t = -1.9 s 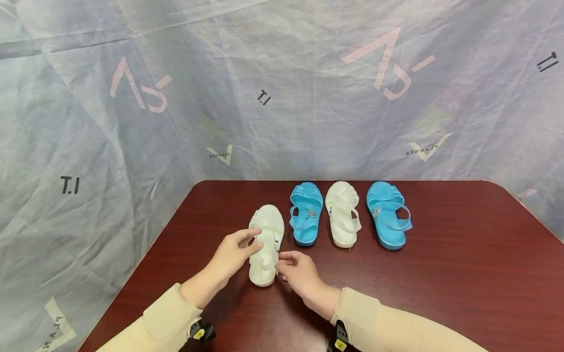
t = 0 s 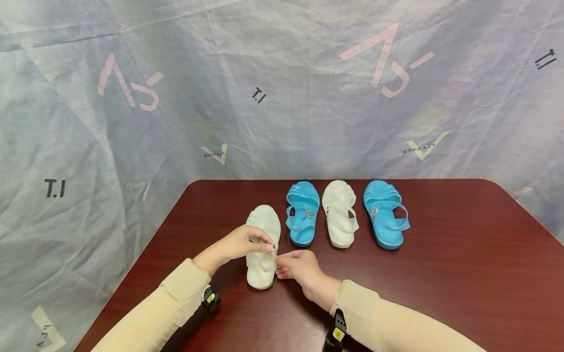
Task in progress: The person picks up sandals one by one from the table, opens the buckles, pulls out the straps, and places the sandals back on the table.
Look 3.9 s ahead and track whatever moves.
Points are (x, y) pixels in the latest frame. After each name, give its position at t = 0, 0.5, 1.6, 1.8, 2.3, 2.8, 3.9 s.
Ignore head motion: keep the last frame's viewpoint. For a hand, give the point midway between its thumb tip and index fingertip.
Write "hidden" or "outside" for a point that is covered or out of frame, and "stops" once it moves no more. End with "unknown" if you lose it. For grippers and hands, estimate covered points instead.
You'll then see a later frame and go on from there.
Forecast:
right hand: (276, 260) (276, 256) (276, 245) stops

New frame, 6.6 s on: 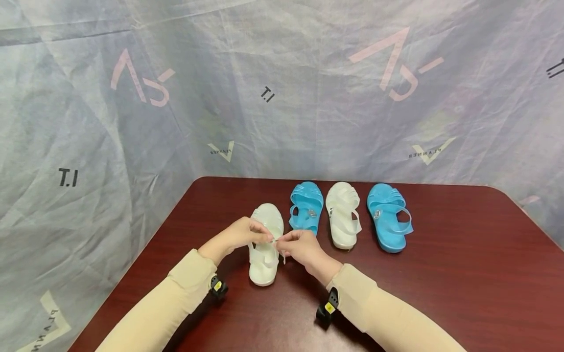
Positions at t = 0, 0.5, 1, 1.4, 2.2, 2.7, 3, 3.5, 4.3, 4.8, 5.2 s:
left hand: (271, 239) (270, 240) (266, 241) (273, 241) (264, 241) (262, 240) (268, 240) (266, 241) (243, 240) (252, 259) (255, 264)
right hand: (276, 245) (276, 246) (276, 246) (276, 246) (276, 246) (277, 246) (274, 247) (276, 246) (281, 250) (276, 262) (276, 263)

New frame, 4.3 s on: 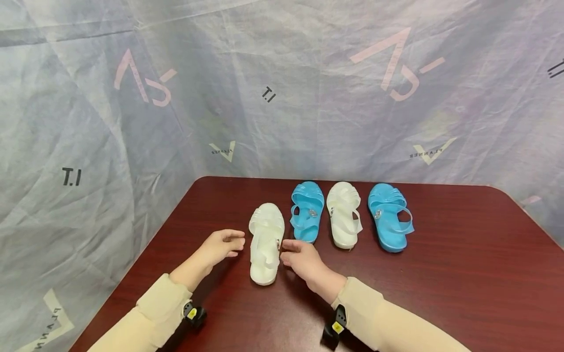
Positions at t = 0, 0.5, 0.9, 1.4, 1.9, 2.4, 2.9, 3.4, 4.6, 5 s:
white sandal: (265, 243) (266, 244) (265, 244) (266, 243) (266, 241) (265, 238) (266, 235) (267, 232) (268, 225) (268, 223)
left hand: (244, 239) (253, 258) (256, 263) (256, 263) (256, 261) (256, 257) (256, 254) (257, 250) (258, 243) (258, 240)
right hand: (282, 249) (277, 261) (276, 262) (276, 263) (276, 260) (276, 257) (276, 253) (277, 249) (278, 241) (279, 238)

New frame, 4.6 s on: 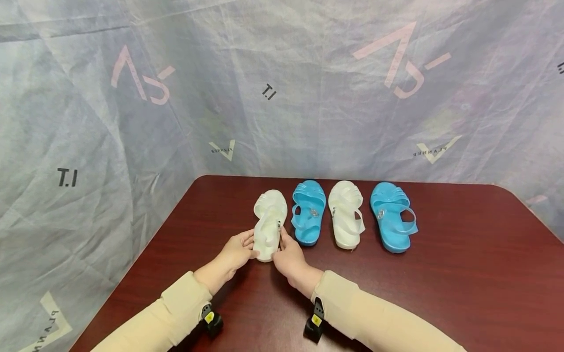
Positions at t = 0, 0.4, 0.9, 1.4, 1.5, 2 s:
left hand: (259, 243) (258, 240) (259, 236) stops

